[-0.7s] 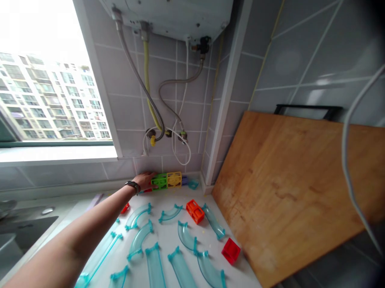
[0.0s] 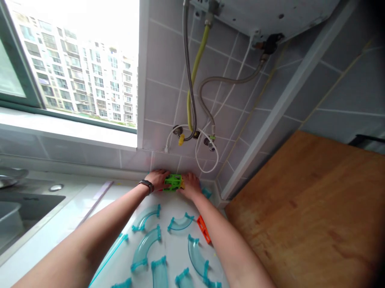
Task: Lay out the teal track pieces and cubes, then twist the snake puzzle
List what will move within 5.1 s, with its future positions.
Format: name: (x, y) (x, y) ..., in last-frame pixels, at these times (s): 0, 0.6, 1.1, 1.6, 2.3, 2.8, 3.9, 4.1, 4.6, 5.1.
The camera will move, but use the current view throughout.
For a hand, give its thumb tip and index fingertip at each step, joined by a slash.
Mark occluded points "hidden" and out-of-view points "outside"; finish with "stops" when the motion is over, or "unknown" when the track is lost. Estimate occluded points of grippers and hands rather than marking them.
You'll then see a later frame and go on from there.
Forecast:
lavender blue cube: hidden hidden (216, 272) (212, 255) (218, 248) hidden (209, 244) stops
yellow cube: (189, 181) (186, 181) (198, 241) (197, 242) (194, 238) (194, 239) (203, 228) (196, 204) (190, 198) (190, 198)
yellow cube: hidden hidden (200, 267) (200, 260) (197, 259) (197, 259) (197, 259) (197, 259) (197, 259) (211, 253)
yellow cube: (183, 180) (182, 181) (187, 242) (184, 242) stops
green cube: (178, 179) (176, 180) (171, 249) stops
green cube: (177, 186) (175, 185) (169, 271) (169, 269) stops
green cube: (170, 179) (168, 179) (152, 248) (155, 251) hidden hidden hidden hidden hidden hidden
green cube: (169, 186) (162, 215) (148, 274) (153, 273) hidden hidden hidden hidden hidden hidden
red cube: hidden hidden outside (131, 282) (128, 276) stops
right hand: (178, 188)/(182, 176) (182, 187)/(182, 178) (182, 262)/(178, 235) (182, 241)/(181, 228) (216, 260)/(211, 244) (195, 257)/(187, 241) (204, 230)/(199, 223) (193, 206)/(193, 199) (192, 216)/(189, 206) (204, 254)/(204, 248)

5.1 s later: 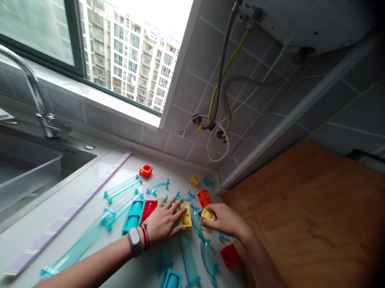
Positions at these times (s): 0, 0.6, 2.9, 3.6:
yellow cube: (207, 219) (174, 177) stops
left hand: (186, 229)/(188, 210) (185, 232)/(184, 201) (167, 204)/(169, 193) (151, 226)/(164, 209)
right hand: (202, 217)/(203, 214) (183, 189)/(183, 182) (191, 257)/(186, 249) (174, 233)/(172, 214)

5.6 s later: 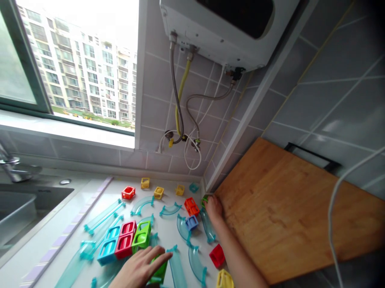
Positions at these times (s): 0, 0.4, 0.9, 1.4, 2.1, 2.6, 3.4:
green cube: (158, 270) (171, 232) (169, 228) stops
green cube: (144, 228) (144, 228) (144, 228) (142, 230) (100, 212) (106, 198) (109, 199)
green cube: (141, 241) (140, 242) (140, 244) (141, 243) (209, 217) (212, 222) (212, 222)
left hand: (153, 287)/(173, 256) (167, 236)/(179, 228) (118, 258)/(134, 232) (131, 241)/(142, 226) (102, 220)/(98, 210) (109, 200)/(104, 200) (119, 250)/(132, 232)
right hand: (204, 198)/(206, 199) (202, 226)/(198, 228) (142, 251)/(142, 239) (147, 240)/(142, 238) (211, 217)/(211, 216) (217, 227)/(217, 216) outside

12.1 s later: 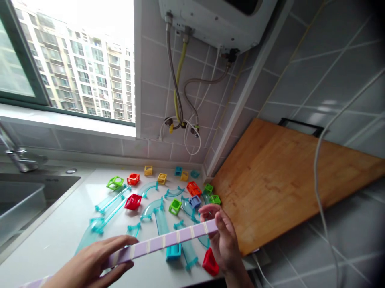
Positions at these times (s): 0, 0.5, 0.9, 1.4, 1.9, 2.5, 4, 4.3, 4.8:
purple snake puzzle: (138, 250) (161, 201) (156, 191) (151, 174) (144, 172) (144, 174) (139, 181) stops
left hand: (124, 266)/(136, 243) (172, 210)/(171, 208) (163, 180)/(160, 204) (154, 178)/(161, 173) (147, 176)/(145, 177) (156, 184)/(153, 185) (150, 172)/(143, 194) (149, 172)/(144, 193) (152, 171)/(146, 189)
right hand: (217, 213)/(206, 212) (197, 166)/(176, 179) (164, 160)/(152, 168) (151, 165)/(147, 168) (143, 177)/(154, 153) (148, 166)/(147, 169) (150, 167)/(147, 166) (152, 170)/(149, 161) (156, 166)/(157, 156)

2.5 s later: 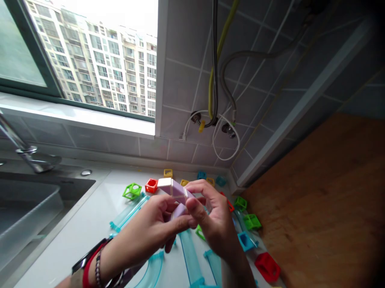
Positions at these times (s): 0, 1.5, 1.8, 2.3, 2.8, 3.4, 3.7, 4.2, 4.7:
purple snake puzzle: (178, 204) (172, 221) (170, 224) (172, 217) (168, 194) (163, 217) (162, 216) (173, 216) (212, 212)
left hand: (197, 223)/(189, 219) (184, 196)/(180, 244) (184, 197)/(181, 242) (186, 194)/(181, 229) (180, 192)/(177, 200) (179, 196)/(185, 206) (175, 191)/(185, 190) (150, 169)/(161, 165) (161, 175)/(168, 170)
right hand: (188, 197)/(183, 196) (190, 197)/(182, 191) (192, 199)/(186, 184) (196, 192)/(194, 171) (210, 203)/(192, 173) (193, 193)/(194, 183) (197, 188)/(193, 185) (171, 199)/(178, 183) (178, 202)/(181, 188)

